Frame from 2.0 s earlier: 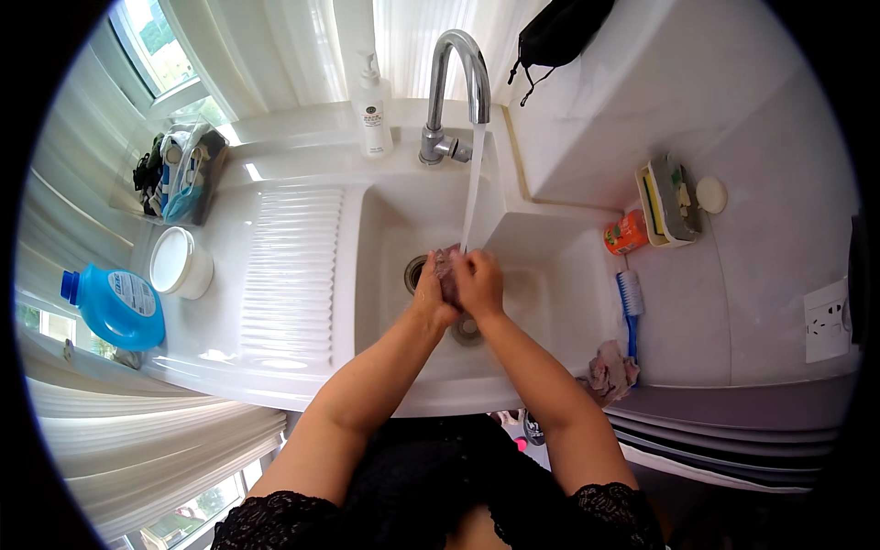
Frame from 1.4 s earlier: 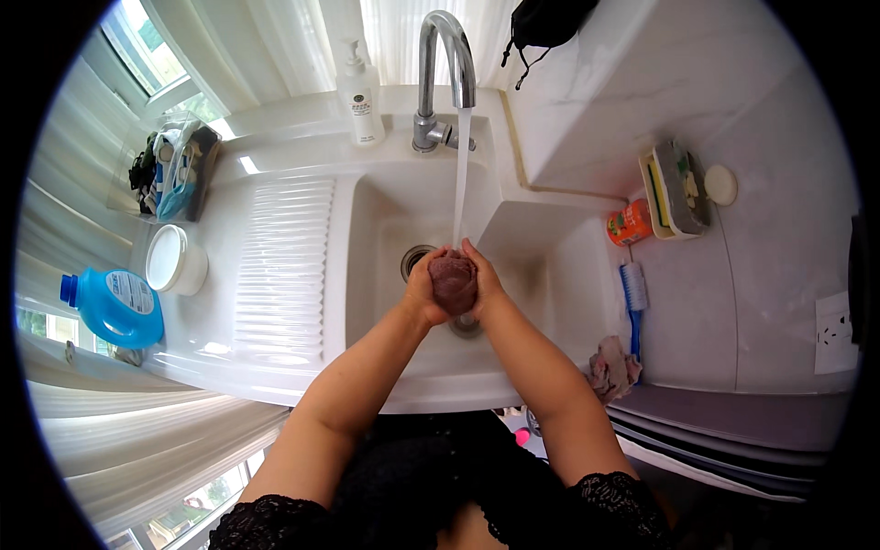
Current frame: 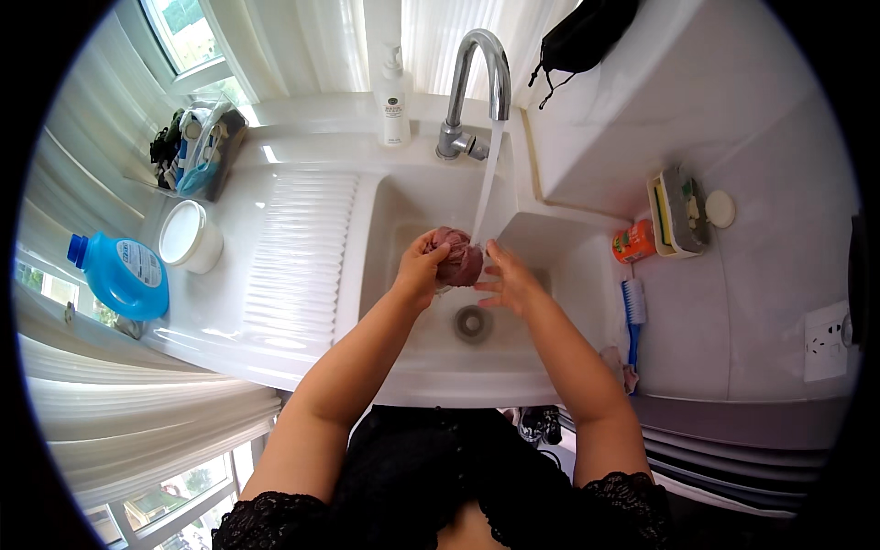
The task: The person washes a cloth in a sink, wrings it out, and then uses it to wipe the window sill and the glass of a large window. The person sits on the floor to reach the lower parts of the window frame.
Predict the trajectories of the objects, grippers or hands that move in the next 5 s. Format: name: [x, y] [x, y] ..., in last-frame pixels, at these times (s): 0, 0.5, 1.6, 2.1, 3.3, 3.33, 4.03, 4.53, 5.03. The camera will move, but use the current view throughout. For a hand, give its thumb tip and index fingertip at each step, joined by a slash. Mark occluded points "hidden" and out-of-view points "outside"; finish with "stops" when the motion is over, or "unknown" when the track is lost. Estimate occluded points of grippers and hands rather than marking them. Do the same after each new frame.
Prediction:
dusty pink cloth: [458, 258] [471, 258] [492, 251] [453, 243] [450, 272] [453, 276] [426, 222] [438, 243] [445, 244]
left hand: [446, 242]/[452, 235] [461, 281]/[459, 277] [465, 234]/[459, 233] [440, 212]/[465, 220] [430, 216]/[434, 224] [428, 218]/[430, 227] [411, 188]/[440, 206] [428, 202]/[450, 215] [419, 200]/[433, 204]
right hand: [485, 245]/[481, 258] [481, 235]/[480, 221] [485, 214]/[486, 205] [467, 229]/[461, 243] [464, 233]/[463, 236] [464, 233]/[463, 237] [487, 251]/[491, 251] [465, 225]/[465, 217] [497, 232]/[495, 236]

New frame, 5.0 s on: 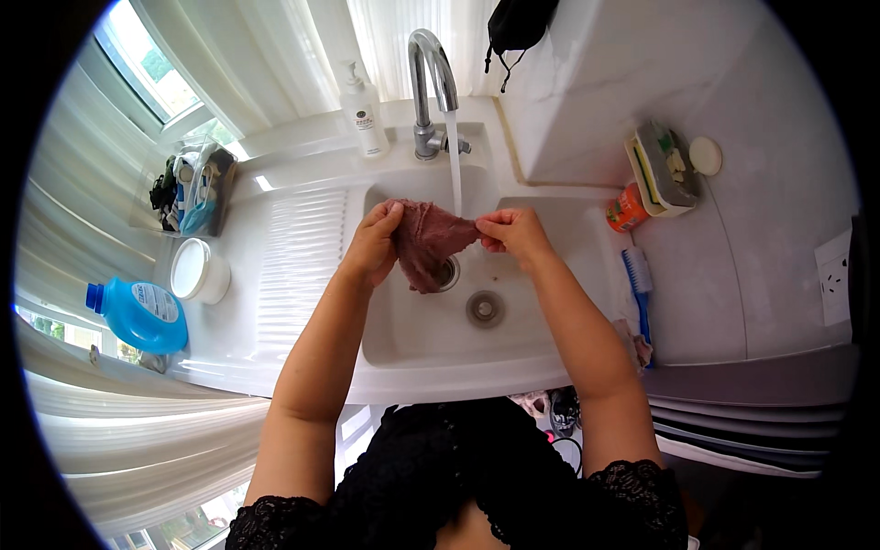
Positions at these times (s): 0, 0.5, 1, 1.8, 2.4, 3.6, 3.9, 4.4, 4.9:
dusty pink cloth: [430, 241] [426, 240] [409, 225] [410, 256] [411, 239] [420, 204] [406, 195] [406, 211] [421, 242]
left hand: [396, 202]/[412, 204] [400, 197]/[421, 198] [379, 183]/[406, 182] [407, 213]/[422, 227] [377, 194]/[413, 199] [397, 156]/[425, 162] [377, 154]/[409, 154] [373, 157]/[405, 158] [393, 188]/[409, 195]
right hand: [481, 221]/[480, 225] [432, 229]/[433, 227] [474, 248]/[479, 238] [470, 228]/[466, 225] [466, 230]/[465, 229] [438, 230]/[434, 223] [463, 270]/[463, 259] [462, 281]/[465, 271] [471, 231]/[459, 231]

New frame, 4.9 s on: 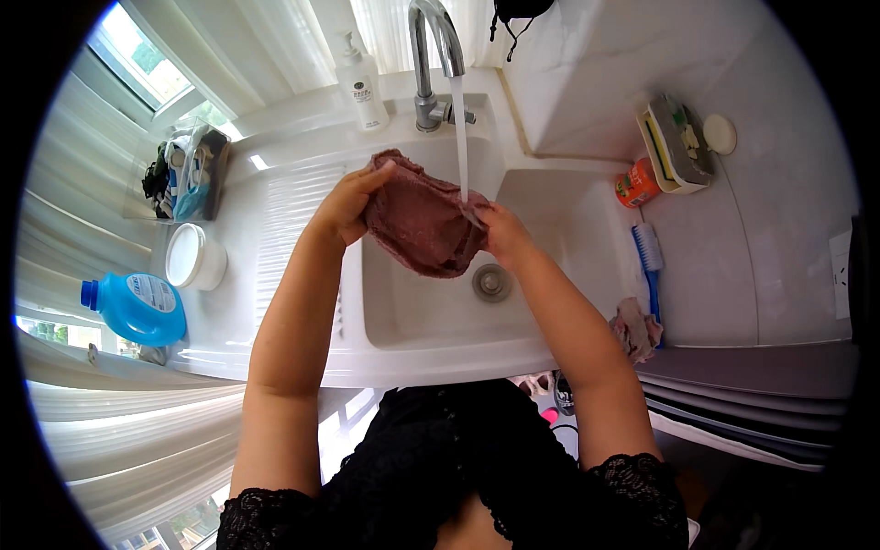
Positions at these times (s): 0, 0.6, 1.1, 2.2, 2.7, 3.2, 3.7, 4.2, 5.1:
dusty pink cloth: [422, 217] [442, 225] [451, 233] [442, 225] [416, 221] [432, 238] stops
left hand: [391, 161]/[408, 168] [415, 214]/[431, 205] [437, 216]/[450, 218] [427, 231]/[438, 199] [413, 208]/[416, 207] [438, 212]/[432, 202] [437, 217]/[426, 200] [426, 219]/[408, 195] [403, 223]/[405, 209]
right hand: [474, 205]/[462, 205] [454, 204]/[463, 185] [443, 213]/[447, 223] [451, 216]/[453, 211] [435, 287]/[428, 278] [477, 199]/[475, 198] [437, 216]/[441, 203] [476, 186]/[480, 185] [478, 180]/[466, 195]

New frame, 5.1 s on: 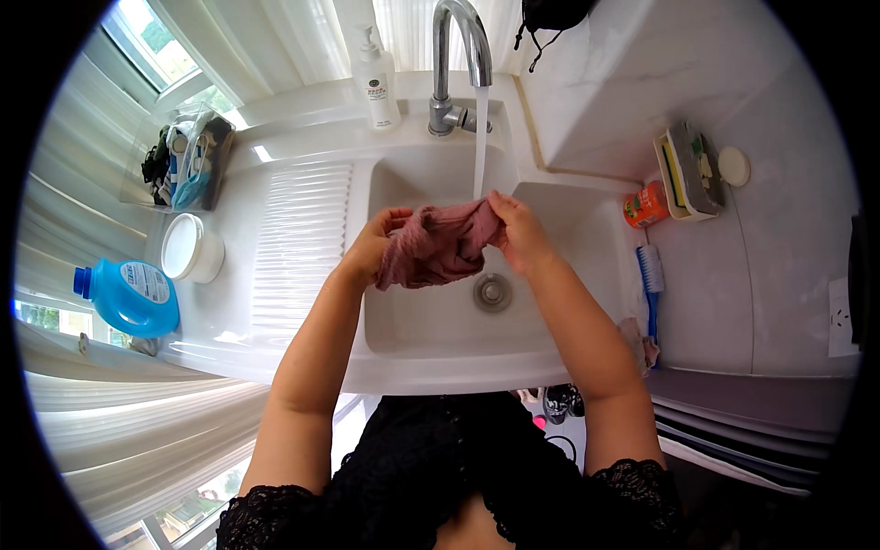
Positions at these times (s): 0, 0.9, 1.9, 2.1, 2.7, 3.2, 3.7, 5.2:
dusty pink cloth: [439, 245] [457, 236] [445, 247] [439, 249] [439, 241] [449, 238] [463, 238] [454, 242]
left hand: [412, 229]/[414, 213] [416, 197]/[438, 202] [413, 193]/[438, 204] [417, 198]/[438, 207] [416, 192]/[433, 197] [424, 191]/[446, 197] [444, 211]/[447, 207] [433, 184]/[457, 193]
right hand: [492, 191]/[478, 205] [481, 189]/[480, 188] [469, 229]/[467, 231] [492, 222]/[491, 229] [466, 221]/[465, 227] [480, 220]/[468, 220] [463, 194]/[453, 199] [459, 214]/[447, 206]

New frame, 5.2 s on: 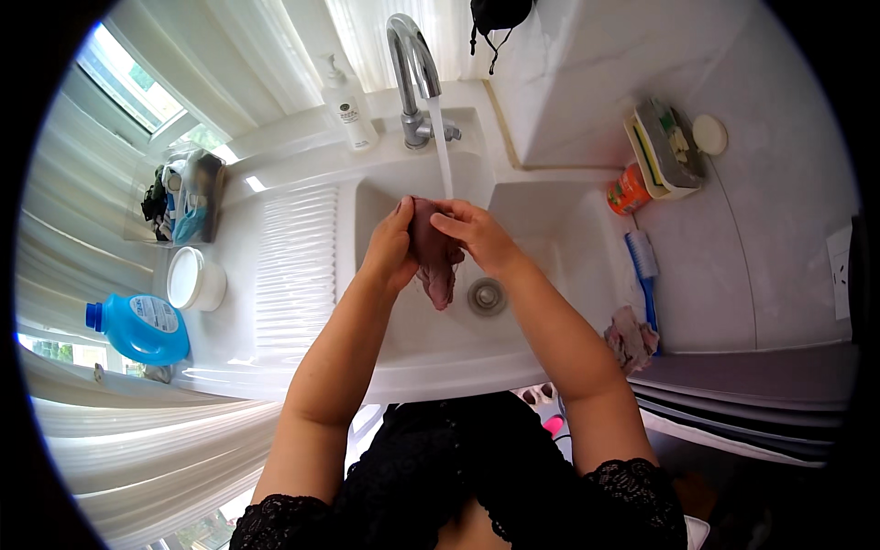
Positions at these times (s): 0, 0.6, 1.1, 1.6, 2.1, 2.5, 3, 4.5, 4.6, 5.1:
dusty pink cloth: [435, 250] [445, 217] [462, 237] [446, 247] [454, 255] [457, 251] [430, 240] [458, 244] [460, 248] [443, 233]
left hand: [407, 196]/[433, 203] [414, 192]/[425, 187] [456, 215]/[465, 232] [424, 206]/[448, 217] [438, 218]/[451, 225] [447, 215]/[447, 226] [392, 223]/[400, 215] [432, 221]/[455, 220] [437, 223]/[460, 225] [415, 212]/[447, 214]
right hand: [435, 222]/[426, 216] [474, 212]/[456, 210] [455, 221]/[463, 222] [450, 214]/[448, 213] [456, 218]/[454, 234] [457, 213]/[445, 223] [462, 218]/[451, 222] [479, 200]/[444, 214] [478, 202]/[445, 216] [435, 220]/[452, 203]

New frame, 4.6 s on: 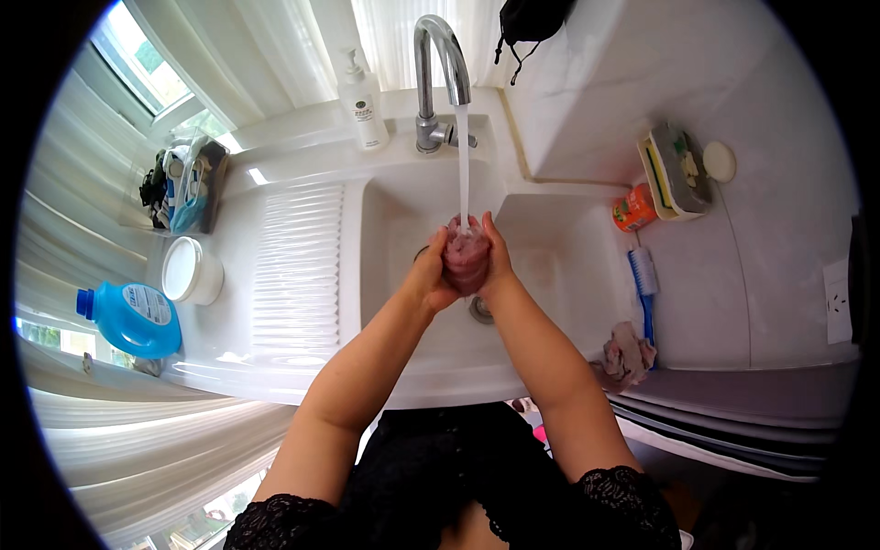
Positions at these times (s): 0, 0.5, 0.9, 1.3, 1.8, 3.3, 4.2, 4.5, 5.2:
dusty pink cloth: [466, 256] [449, 240] [454, 257] [459, 274] [445, 259] [423, 254] [421, 268] stops
left hand: [444, 230]/[466, 233] [422, 217]/[454, 221] [442, 223]/[460, 228] [452, 228]/[459, 235] [417, 227]/[439, 237] [382, 219]/[412, 219] [385, 236]/[404, 242] [394, 226]/[419, 230] [398, 225]/[425, 234]
right hand: [487, 211]/[453, 223] [444, 227]/[461, 211] [453, 224]/[463, 238] [460, 225]/[456, 239] [482, 217]/[490, 209] [486, 249]/[488, 236] [457, 221]/[455, 214] [436, 234]/[439, 248] [450, 233]/[450, 234]

